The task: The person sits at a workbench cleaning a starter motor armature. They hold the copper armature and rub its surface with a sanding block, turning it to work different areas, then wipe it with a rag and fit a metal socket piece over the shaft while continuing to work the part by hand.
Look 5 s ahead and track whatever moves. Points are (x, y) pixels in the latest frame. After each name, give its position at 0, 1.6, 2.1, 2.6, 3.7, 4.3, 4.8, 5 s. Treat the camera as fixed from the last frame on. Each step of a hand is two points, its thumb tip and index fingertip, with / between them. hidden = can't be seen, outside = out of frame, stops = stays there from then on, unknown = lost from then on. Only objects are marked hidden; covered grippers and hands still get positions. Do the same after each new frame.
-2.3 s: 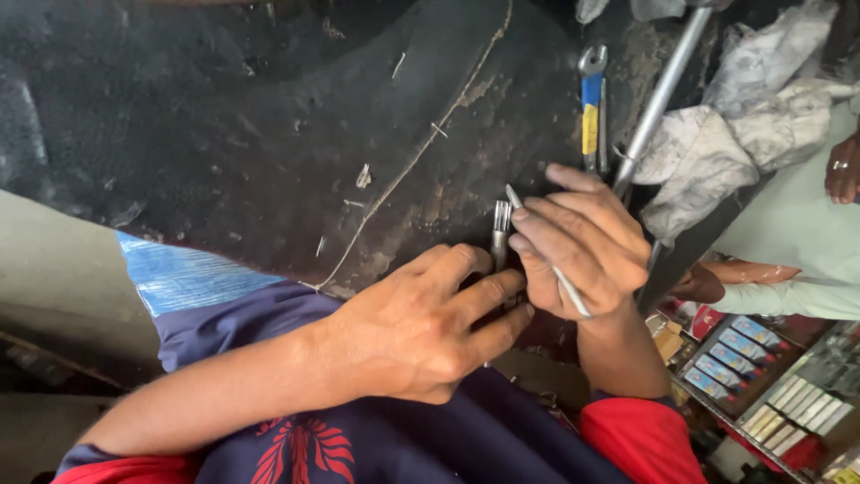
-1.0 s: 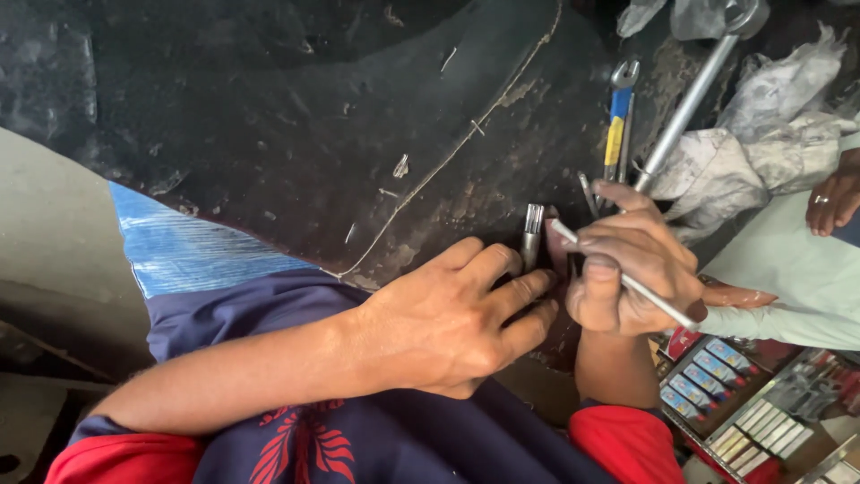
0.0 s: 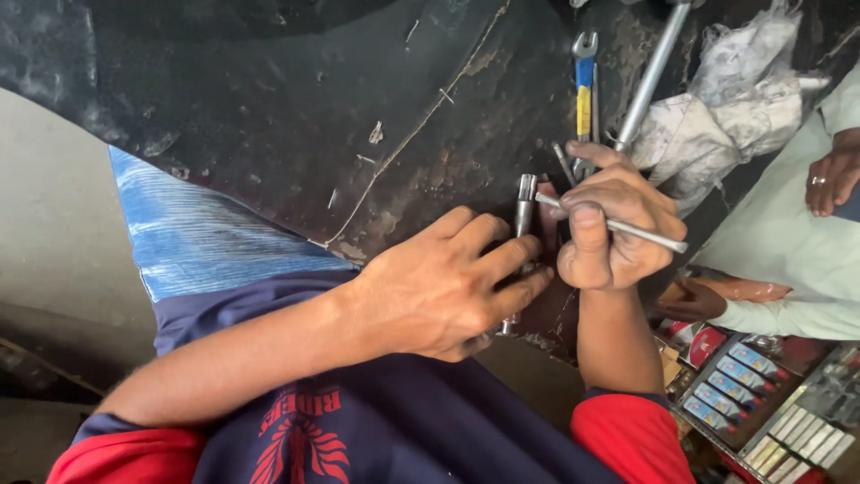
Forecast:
copper-wound starter motor armature: (519, 261) (507, 262) hidden hidden (454, 243) (461, 281) (466, 293) (463, 293)
thin metal file: (611, 225) (592, 203) hidden hidden (533, 227) (539, 231) (535, 243) (533, 247)
left hand: (486, 321)/(543, 270) (477, 310)/(505, 242) unknown
right hand: (588, 198)/(574, 197) (526, 180)/(520, 176) unknown

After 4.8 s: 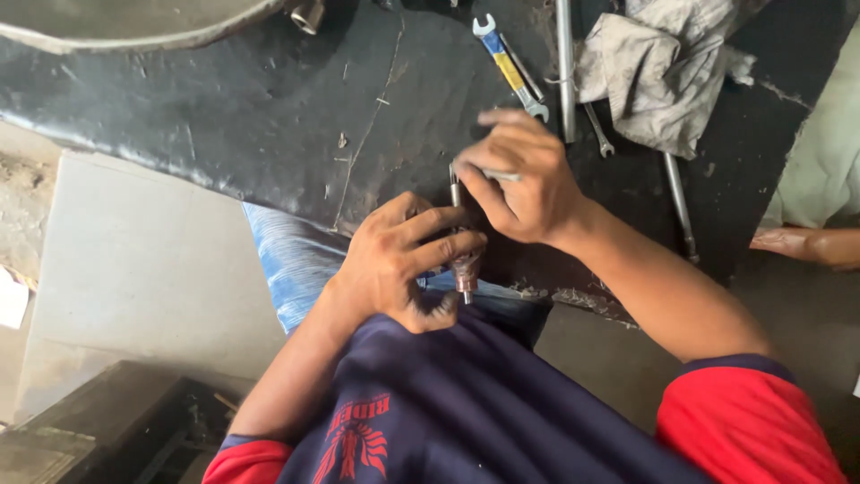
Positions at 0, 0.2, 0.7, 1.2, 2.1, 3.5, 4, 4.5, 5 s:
copper-wound starter motor armature: (462, 247) (461, 248) (451, 247) (388, 210) outside outside outside (369, 90) (384, 214)
thin metal file: (494, 173) (494, 177) (504, 114) (469, 85) stops
dirty white rag: (652, 70) (652, 70) (652, 70) (634, 12) (610, 16) (558, 67) (536, 51) (546, 54) (539, 73)
left hand: (448, 296)/(479, 240) (449, 298)/(479, 238) (461, 293)/(460, 232) (388, 225)/(373, 178) outside outside outside (422, 78)/(398, 69) (408, 230)/(363, 191)
right hand: (464, 166)/(469, 170) (462, 165)/(469, 167) (505, 109)/(542, 127) (665, 27)/(684, 12) (556, 81)/(560, 65) (547, 101)/(488, 101) (558, 70)/(538, 64) (521, 125)/(527, 91) (453, 181)/(446, 164)

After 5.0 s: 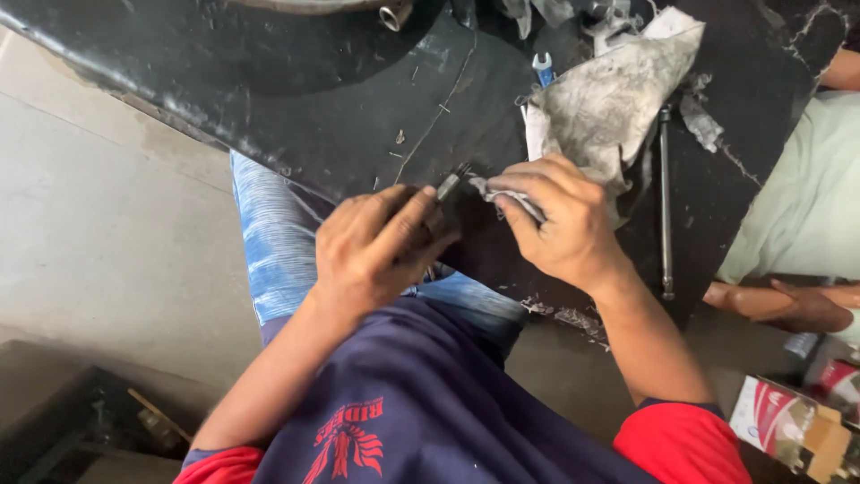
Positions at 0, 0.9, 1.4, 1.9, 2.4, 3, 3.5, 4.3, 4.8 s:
copper-wound starter motor armature: (433, 215) (428, 229) stops
dirty white rag: (602, 114) (568, 96) (565, 100) (559, 99) (565, 99) (564, 94) (557, 88) (550, 91) (552, 94)
left hand: (448, 234)/(424, 189) (441, 252)/(423, 217) (437, 251)/(428, 222) (434, 254)/(426, 223) (427, 255)/(432, 223) (435, 254)/(436, 223) (435, 263)/(447, 227) (435, 269)/(452, 232) (439, 269)/(450, 234)
right hand: (500, 195)/(499, 178) (473, 195)/(469, 183) (467, 192)/(464, 180) (464, 194)/(471, 184) (464, 195)/(479, 194) (471, 181)/(471, 179) (465, 173)/(466, 171) stops

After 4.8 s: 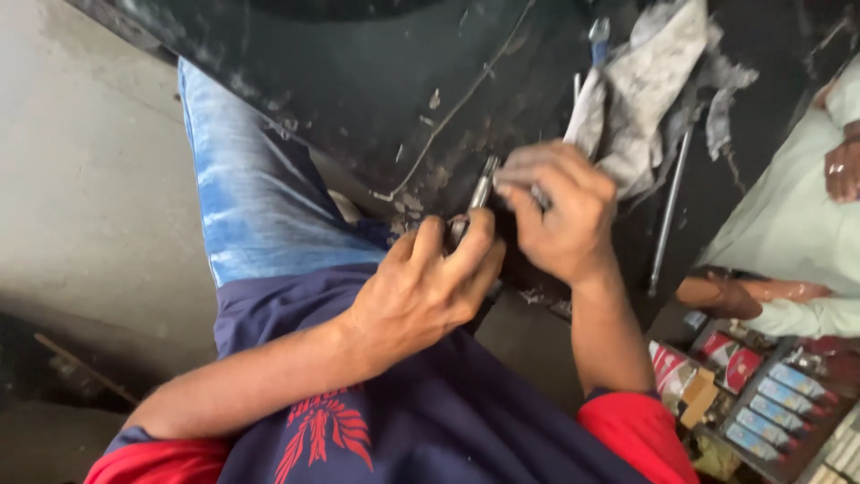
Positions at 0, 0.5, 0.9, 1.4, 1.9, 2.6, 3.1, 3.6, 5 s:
copper-wound starter motor armature: (462, 230) (467, 233) (472, 234) (454, 232) (466, 225) (459, 231) (465, 233) (462, 248) (467, 235)
dirty white rag: (636, 101) (632, 93) (642, 94) (633, 90) (641, 100) (631, 86) (629, 70) (617, 92) (711, 127)
left hand: (471, 271)/(489, 234) (469, 276)/(466, 245) (471, 282)/(458, 245) (448, 275)/(481, 229) (448, 273)/(478, 213) (457, 277)/(486, 224) (463, 269)/(463, 238) (452, 266)/(452, 241) (463, 283)/(493, 247)
right hand: (510, 166)/(514, 162) (509, 167)/(513, 162) (508, 177)/(512, 172) (519, 153)/(529, 147) (505, 184)/(516, 176) (516, 164)/(520, 164) (516, 166)/(514, 159) (506, 176)/(507, 169) (818, 109)/(846, 97)

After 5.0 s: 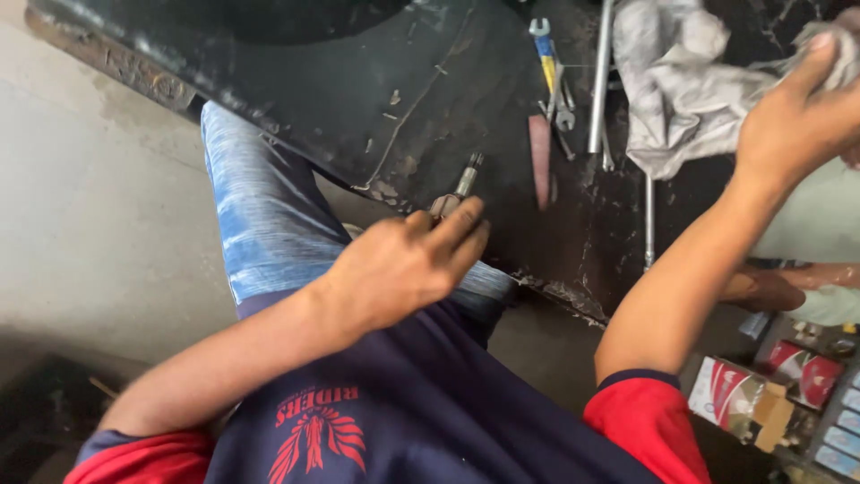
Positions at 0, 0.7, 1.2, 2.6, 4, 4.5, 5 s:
copper-wound starter motor armature: (449, 210) (515, 172) (538, 171) (535, 176) (545, 130) (547, 141) (549, 148)
dirty white rag: (705, 94) (676, 95) stops
left hand: (450, 254)/(474, 218) (485, 142)/(504, 141) (512, 159)/(522, 157) (536, 211)/(530, 153) (527, 85)/(552, 115) (528, 103)/(545, 127) (543, 139)/(550, 115)
right hand: (811, 55)/(839, 38) (559, 203)/(575, 171) (601, 195)/(599, 160) (614, 158)/(600, 151) (612, 195)/(541, 193) (599, 214)/(556, 194) (561, 182)/(595, 156)

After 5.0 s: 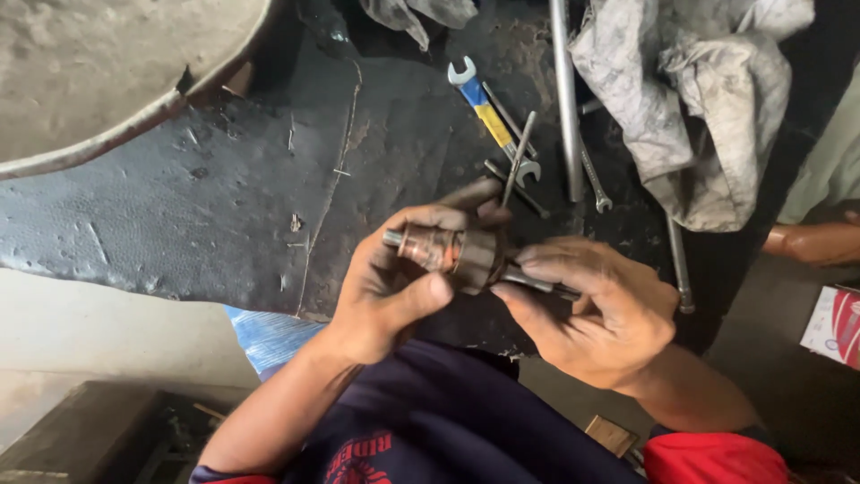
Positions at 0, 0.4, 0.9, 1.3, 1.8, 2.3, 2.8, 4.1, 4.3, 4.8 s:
copper-wound starter motor armature: (470, 258) (475, 274) (469, 289) (465, 291) (456, 302) (466, 298) (466, 297) (468, 316) (464, 323) (462, 332)
left hand: (443, 275)/(465, 215) (449, 300)/(464, 223) (441, 318)/(455, 251) (440, 323)/(449, 242) (426, 344)/(447, 235) (439, 337)/(456, 236) (434, 333)/(455, 224) (453, 373)/(428, 298) (449, 382)/(426, 306) (460, 344)/(442, 319)
right hand: (504, 280)/(538, 249) (501, 303)/(557, 273) (503, 323)/(539, 317) (508, 327)/(532, 310) (511, 331)/(530, 336) (523, 351)/(533, 358) (522, 360)/(527, 372) (463, 299)/(490, 265) (457, 303)/(482, 262) (444, 272)/(463, 241)

